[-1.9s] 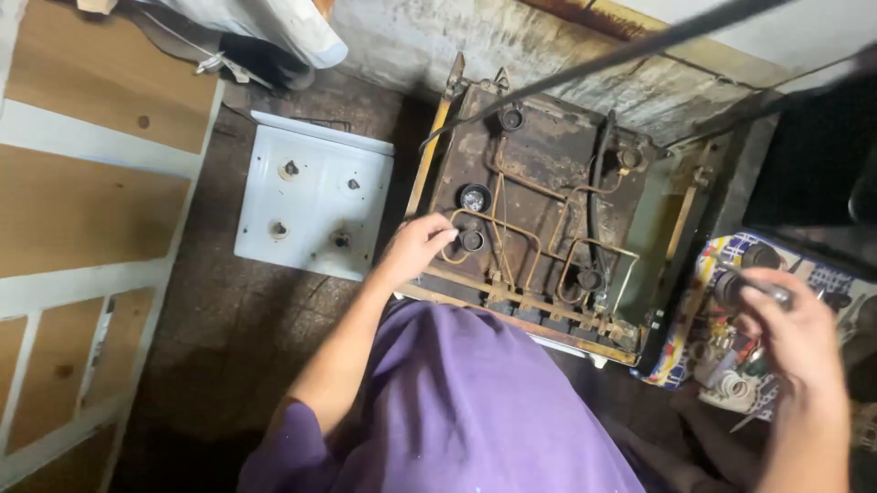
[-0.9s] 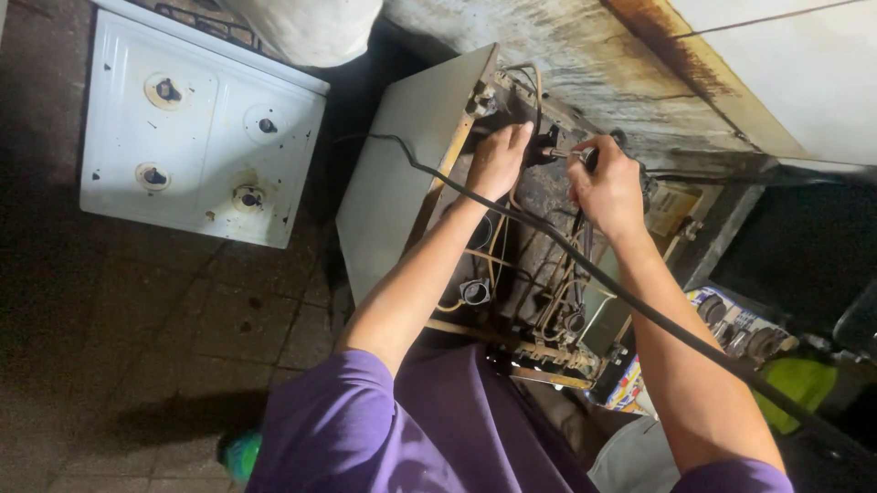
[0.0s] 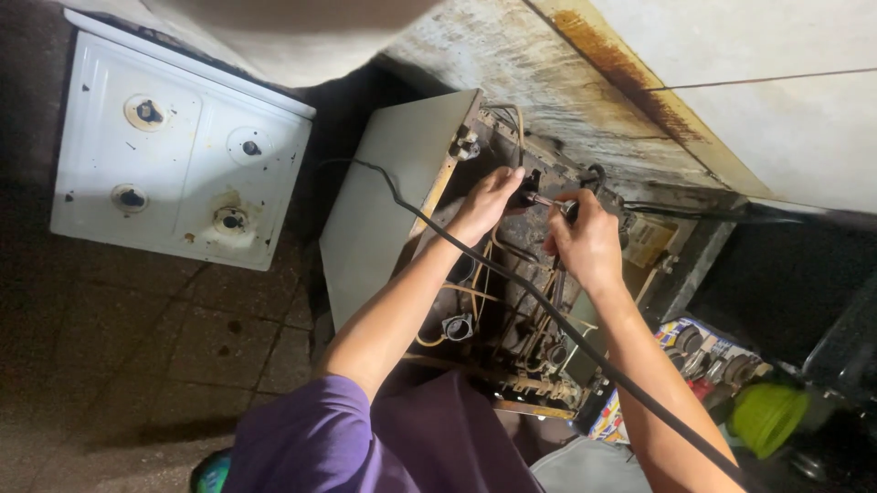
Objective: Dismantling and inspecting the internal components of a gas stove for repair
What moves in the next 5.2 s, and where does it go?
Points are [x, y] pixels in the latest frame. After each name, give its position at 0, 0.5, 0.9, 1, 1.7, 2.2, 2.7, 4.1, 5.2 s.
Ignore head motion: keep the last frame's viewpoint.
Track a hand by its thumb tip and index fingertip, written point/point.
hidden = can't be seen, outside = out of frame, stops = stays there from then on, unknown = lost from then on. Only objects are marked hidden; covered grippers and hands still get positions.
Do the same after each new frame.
silver ratchet socket wrench: [566, 212] [563, 223] [555, 209] [554, 208] [557, 207] [556, 204] [559, 203] [552, 245] [556, 205]
left hand: [522, 171]/[522, 177] [523, 171]/[533, 174] [525, 176]/[537, 190] [523, 175]/[535, 193] [524, 169]/[530, 189] [522, 162]/[528, 194] [524, 161]/[528, 196] [528, 156]/[532, 186] [519, 156]/[525, 180]
right hand: [548, 213]/[550, 205] [541, 214]/[542, 203] [538, 199]/[543, 194] [539, 197]/[546, 194] [543, 193]/[551, 195] [541, 191]/[549, 195] [544, 190]/[552, 195] [543, 187]/[547, 192] [551, 209]/[548, 196]

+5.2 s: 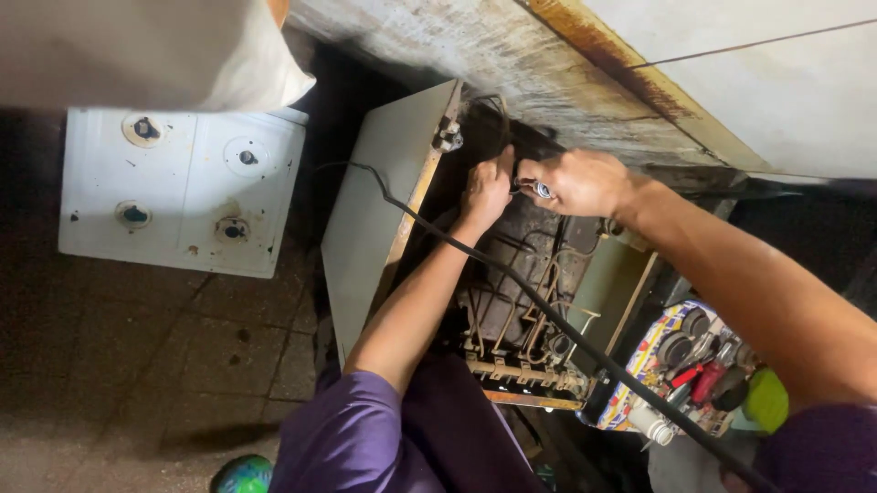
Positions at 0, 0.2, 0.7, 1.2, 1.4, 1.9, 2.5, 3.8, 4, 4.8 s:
silver ratchet socket wrench: [541, 190] [556, 176] [553, 212] [545, 187] [542, 191] [534, 236] [547, 188] [549, 190] [549, 191] [554, 203]
left hand: [506, 144]/[514, 168] [512, 140]/[520, 169] [516, 148]/[521, 181] [516, 181]/[512, 163] [511, 162]/[511, 164] [513, 148]/[516, 182] [511, 145]/[519, 173] [507, 150]/[517, 183] stops
right hand: [536, 194]/[532, 181] [524, 185]/[528, 172] [526, 178]/[529, 187] [525, 202]/[528, 194] [523, 210]/[528, 204] [527, 177]/[527, 187] [537, 202]/[540, 197] [526, 198]/[529, 199] [537, 210]/[542, 207] [538, 207]/[543, 194]

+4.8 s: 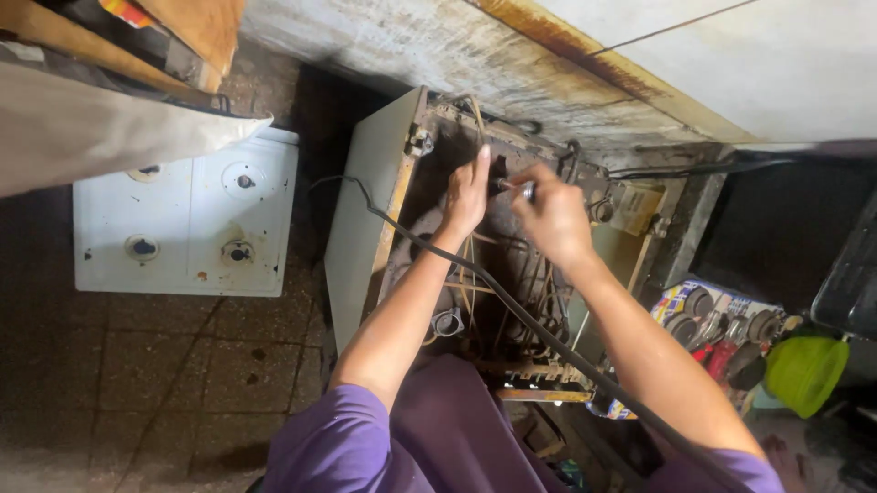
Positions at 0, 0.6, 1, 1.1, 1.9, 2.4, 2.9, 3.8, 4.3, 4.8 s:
silver ratchet socket wrench: [528, 193] [591, 189] [573, 299] [571, 302] [554, 317] [552, 315] [552, 331] [558, 310] [539, 186] [514, 236]
left hand: [482, 152]/[492, 171] [476, 148]/[494, 166] [468, 144]/[493, 160] [469, 143]/[491, 158] [474, 158]/[481, 160] [464, 171]/[465, 162] [506, 300]/[509, 264] [483, 252]/[474, 235] [476, 152]/[485, 166] [488, 143]/[500, 160]
right hand: [513, 199]/[516, 186] [563, 188]/[568, 177] [558, 281]/[560, 274] [555, 286]/[558, 279] [556, 283]/[556, 276] [555, 283]/[552, 275] [548, 303]/[550, 295] [569, 279]/[561, 275] [515, 185]/[519, 178] [506, 187]/[512, 182]

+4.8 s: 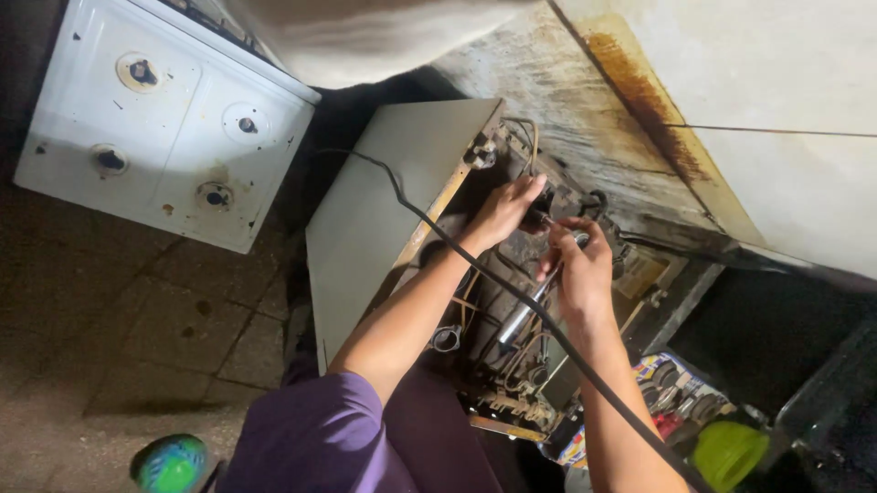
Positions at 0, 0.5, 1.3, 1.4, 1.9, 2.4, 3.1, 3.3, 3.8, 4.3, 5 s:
silver ratchet socket wrench: [551, 274] [561, 270] [577, 230] [578, 242] [612, 203] [597, 267] [535, 252] [535, 243] [569, 228] [559, 223] [560, 223]
left hand: [547, 174]/[547, 193] [541, 178]/[539, 209] [536, 179]/[535, 209] [534, 180]/[534, 207] [533, 177]/[537, 203] [539, 172]/[539, 199] [536, 170]/[538, 197] [537, 172]/[538, 200] [530, 177]/[533, 204] [541, 175]/[535, 199] [531, 192]/[526, 184]
right hand: [558, 224]/[561, 219] [561, 214]/[563, 217] [559, 216]/[564, 214] [557, 216]/[563, 213] [566, 230]/[556, 212] [575, 247]/[579, 239] [573, 207]/[563, 215] [582, 200]/[562, 209] [555, 211]/[559, 214] [545, 227]/[557, 214] [549, 230]/[558, 213]

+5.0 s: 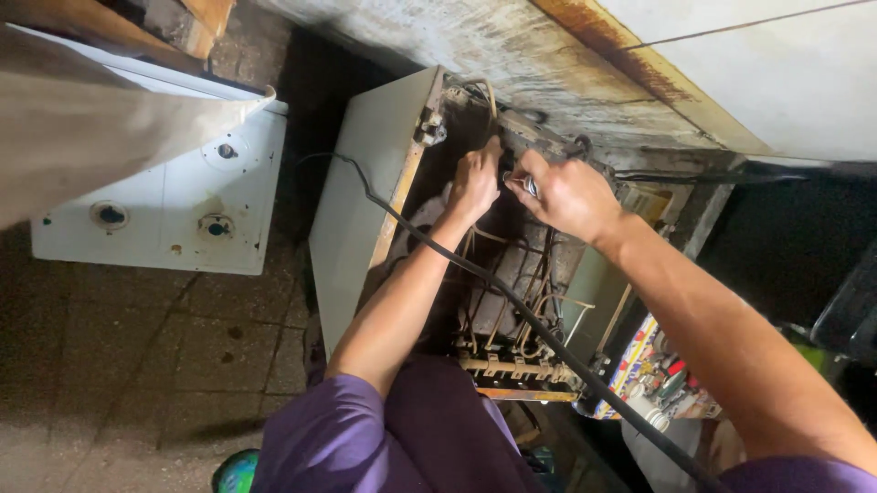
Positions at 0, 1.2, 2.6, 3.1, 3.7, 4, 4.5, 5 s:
silver ratchet socket wrench: [529, 186] [575, 284] [546, 416] [529, 449] [525, 446] [550, 408] [562, 358] [566, 213]
left hand: [502, 158]/[496, 151] [491, 130]/[518, 157] [549, 428]/[538, 404] [538, 459]/[516, 430] [531, 469]/[510, 438] [553, 442]/[545, 410] [544, 366]/[551, 355] [484, 153]/[482, 150]
right hand: [518, 196]/[525, 177] [577, 268]/[572, 237] [552, 387]/[555, 378] [540, 423]/[538, 417] [547, 422]/[543, 418] [553, 408]/[546, 374] [570, 376]/[553, 341] [551, 228]/[555, 197]

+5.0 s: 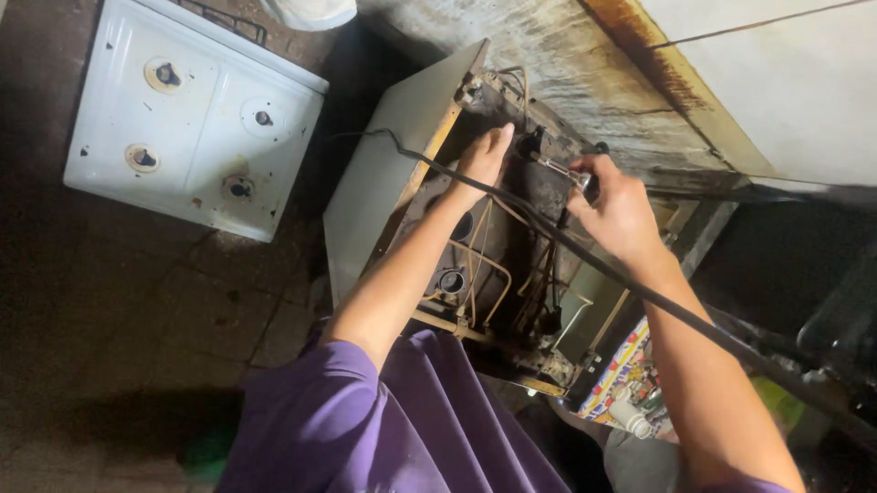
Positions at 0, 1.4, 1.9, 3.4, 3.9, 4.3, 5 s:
silver ratchet socket wrench: [582, 185] [601, 141] [586, 155] [558, 155] [588, 145] [578, 157] [589, 152]
left hand: [515, 128]/[510, 131] [533, 111]/[542, 148] [529, 120]/[537, 152] [533, 122]/[536, 150] [541, 116]/[539, 147] [544, 115]/[541, 146] [542, 124]/[537, 142]
right hand: [568, 197]/[574, 170] [555, 175]/[564, 160] [547, 166]/[550, 150] [541, 155]/[548, 146] [548, 161]/[555, 145] [544, 160]/[549, 146] [555, 167]/[559, 156]

